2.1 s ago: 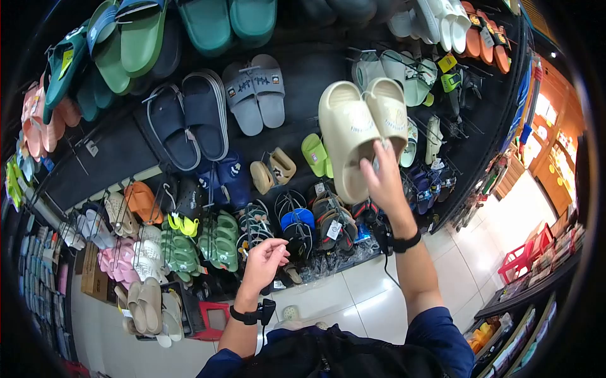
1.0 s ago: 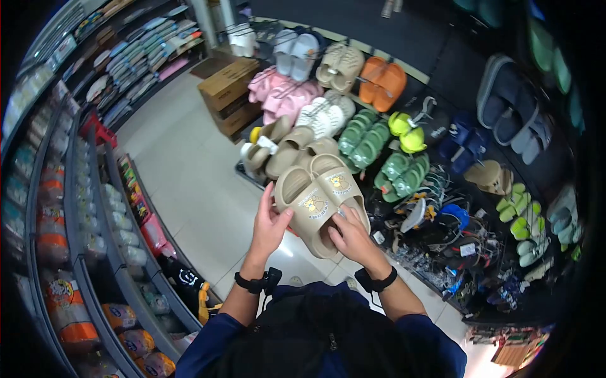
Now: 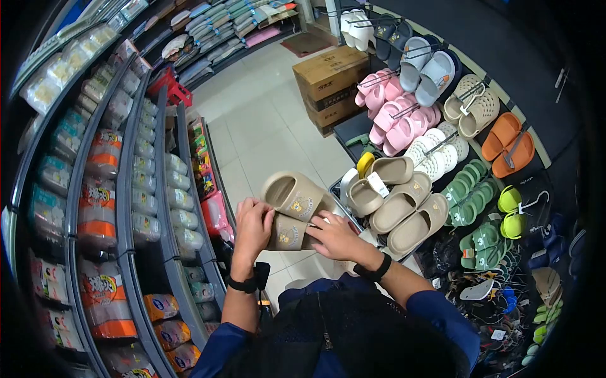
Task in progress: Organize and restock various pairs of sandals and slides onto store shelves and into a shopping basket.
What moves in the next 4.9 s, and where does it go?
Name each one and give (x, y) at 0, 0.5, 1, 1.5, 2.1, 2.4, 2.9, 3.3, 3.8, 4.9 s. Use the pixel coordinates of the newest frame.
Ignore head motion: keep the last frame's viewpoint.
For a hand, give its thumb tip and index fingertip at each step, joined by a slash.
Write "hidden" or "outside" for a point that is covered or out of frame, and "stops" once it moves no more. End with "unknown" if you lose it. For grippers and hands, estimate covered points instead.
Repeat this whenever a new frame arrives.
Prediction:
pair of beige cartoon slides: (294, 214) (269, 181) (255, 148) (260, 122) (302, 93) (312, 86) (326, 89) (338, 78) (354, 75) (362, 69)
left hand: (272, 209)/(268, 209) (257, 177)/(256, 175) (246, 145)/(246, 144) (258, 116)/(259, 116) (297, 86)/(297, 85) (309, 77)/(309, 77) (329, 79)/(329, 80) (341, 70)/(340, 71) (356, 67)/(357, 68) (343, 65)/(347, 66)
right hand: (317, 242)/(310, 230) (316, 198)/(314, 183) (271, 150)/(277, 135) (276, 123)/(284, 121) (318, 87)/(324, 85) (329, 83)/(335, 82) (342, 86)/(346, 89) (352, 80)/(356, 82) (347, 73)/(353, 76) (345, 102)/(353, 106)

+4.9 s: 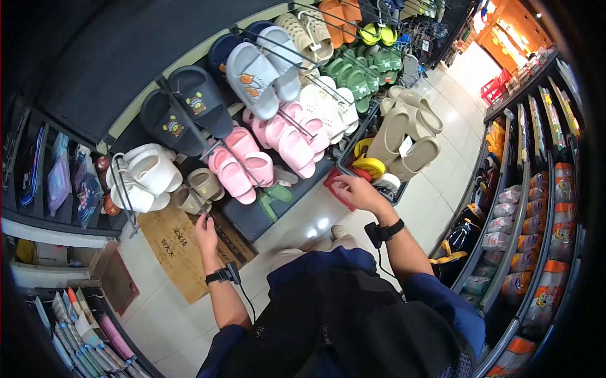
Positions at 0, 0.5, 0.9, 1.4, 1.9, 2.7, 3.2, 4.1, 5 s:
pair of beige cartoon slides: (415, 112) (415, 112) (415, 112) (406, 107) (408, 80) (319, 179) (272, 235) (230, 228) (222, 220)
left hand: (210, 215)/(205, 211) (252, 220)/(244, 215) (270, 222)/(260, 217) (276, 222)/(266, 218) (302, 162)/(294, 156) (301, 205)/(298, 206) (265, 238)/(264, 239) (224, 230)/(223, 228) (208, 219)/(208, 219)
right hand: (338, 190)/(335, 180) (429, 144)/(429, 141) (425, 117)/(426, 111) (419, 108)/(419, 108) (428, 88)/(428, 81) (341, 184)/(335, 177) (331, 216)/(321, 209) (298, 223)/(295, 212) (287, 222)/(284, 211)

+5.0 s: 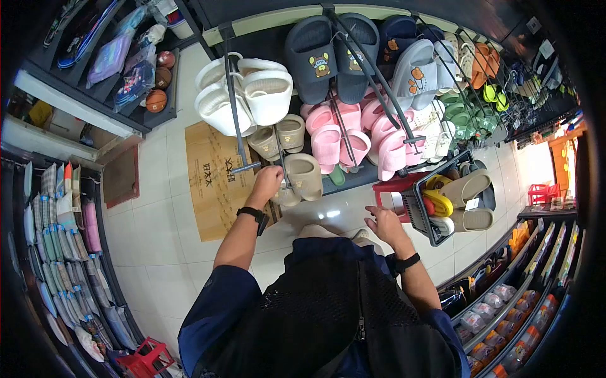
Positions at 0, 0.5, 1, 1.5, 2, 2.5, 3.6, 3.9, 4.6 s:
pair of beige cartoon slides: (294, 180) (284, 162) (282, 156) (278, 136) stops
pair of beige cartoon slides: (469, 203) (469, 203) (469, 203) (469, 203) (469, 203) (469, 203) (491, 192) (475, 196) (454, 187)
left hand: (282, 172)/(281, 171) (258, 156)/(255, 144) (257, 146)/(250, 143) (254, 137)/(244, 135) (271, 162)/(263, 157) (321, 201)/(314, 195) (439, 209)/(434, 199) (472, 209)/(467, 201) (440, 193)/(436, 196)
right hand: (367, 218)/(369, 206) (374, 221)/(376, 209) (374, 223)/(377, 212) (381, 227)/(384, 216) (415, 229)/(418, 218) (472, 222)/(476, 213) (498, 203)/(498, 196) (480, 205)/(479, 196) (464, 200)/(462, 191)

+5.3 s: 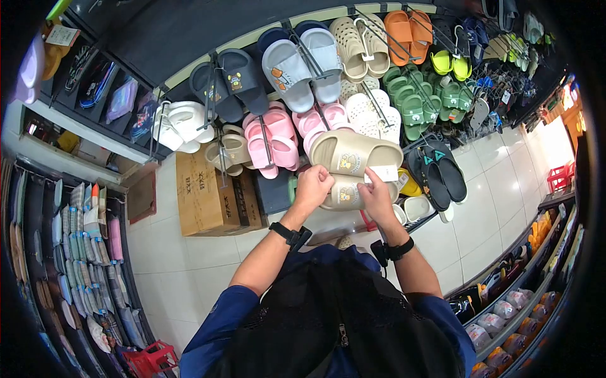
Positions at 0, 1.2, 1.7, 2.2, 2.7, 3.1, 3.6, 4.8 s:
pair of beige cartoon slides: (352, 170) (245, 200) (235, 190) (233, 187) (231, 178) (230, 168) stops
left hand: (329, 175)/(326, 175) (238, 201)/(237, 202) (227, 189)/(228, 189) (227, 187)/(226, 184) (223, 174)/(222, 174) (222, 163)/(221, 162) (224, 185)/(227, 188) (256, 222)/(259, 224)
right hand: (358, 183)/(362, 164) (285, 217)/(288, 203) (273, 214)/(280, 200) (270, 212)/(277, 200) (272, 211)/(279, 199) (276, 211)/(283, 199) (300, 218)/(309, 206) (438, 169)/(441, 166)

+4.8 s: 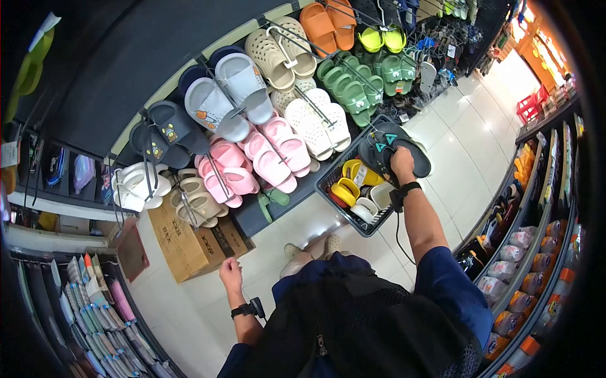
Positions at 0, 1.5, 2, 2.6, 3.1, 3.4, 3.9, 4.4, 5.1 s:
black flip-flops with teal logos: (392, 151) (439, 231) (465, 224) (485, 227) (497, 193) (497, 173) (514, 148) (531, 134) (527, 64)
off-white flip-flops with black logos: hidden (410, 160) (410, 160) (410, 160) (413, 158) (422, 153) (468, 137) (492, 114) (482, 78)
left hand: (233, 256)/(236, 256) (275, 247)/(277, 247) (369, 222)/(366, 220) (401, 150)/(395, 146) (395, 140)/(393, 141) (408, 136)/(405, 138) (461, 124)/(458, 128) (483, 100)/(480, 102) (476, 70)/(476, 73)
right hand: (394, 152)/(396, 147) (446, 238)/(450, 231) (467, 230)/(469, 224) (486, 235)/(489, 229) (500, 202)/(500, 198) (498, 183)/(499, 178) (512, 155)/(512, 152) (527, 143)/(527, 141) (522, 76)/(524, 76)

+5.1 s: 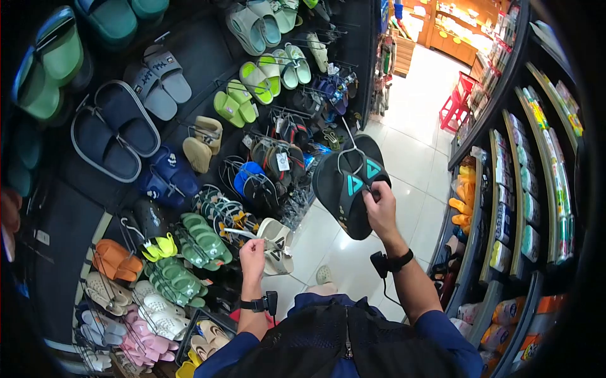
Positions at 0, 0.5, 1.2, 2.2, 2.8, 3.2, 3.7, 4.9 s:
black flip-flops with teal logos: (352, 183) (268, 50) outside (221, 23) outside outside hidden hidden
off-white flip-flops with black logos: (274, 248) (258, 217) (258, 199) (260, 170) (265, 70) (268, 39) (271, 22) (223, 47)
left hand: (261, 239)/(264, 242) (246, 210)/(248, 213) (244, 200)/(246, 202) (248, 169)/(247, 172) (241, 72)/(243, 77) (244, 9)/(246, 16) outside (221, 72)/(211, 74)
right hand: (365, 190)/(370, 188) (290, 65)/(295, 65) (254, 33)/(258, 33) (214, 42)/(218, 40) (246, 43)/(238, 42) (284, 58)/(272, 48) (287, 33)/(279, 33) (245, 50)/(244, 49)

